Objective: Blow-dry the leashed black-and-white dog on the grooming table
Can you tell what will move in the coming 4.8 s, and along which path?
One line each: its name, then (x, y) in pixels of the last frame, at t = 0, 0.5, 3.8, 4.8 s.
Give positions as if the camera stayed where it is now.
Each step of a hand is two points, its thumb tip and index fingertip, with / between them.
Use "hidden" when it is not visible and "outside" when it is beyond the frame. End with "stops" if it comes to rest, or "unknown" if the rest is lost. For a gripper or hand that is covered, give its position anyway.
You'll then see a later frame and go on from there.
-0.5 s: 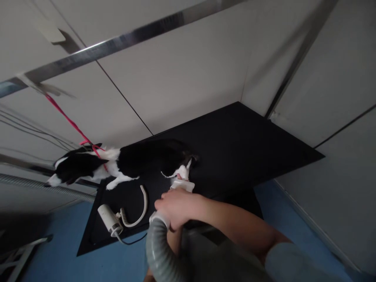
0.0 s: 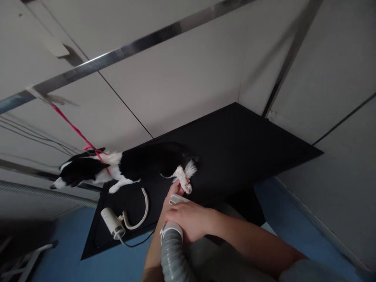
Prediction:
white dryer nozzle with grey hose: (172, 227) (197, 198) (195, 191) (209, 174)
right hand: (175, 240)/(166, 223) (193, 212)/(197, 192) (194, 206)/(195, 186) (216, 174)/(217, 170)

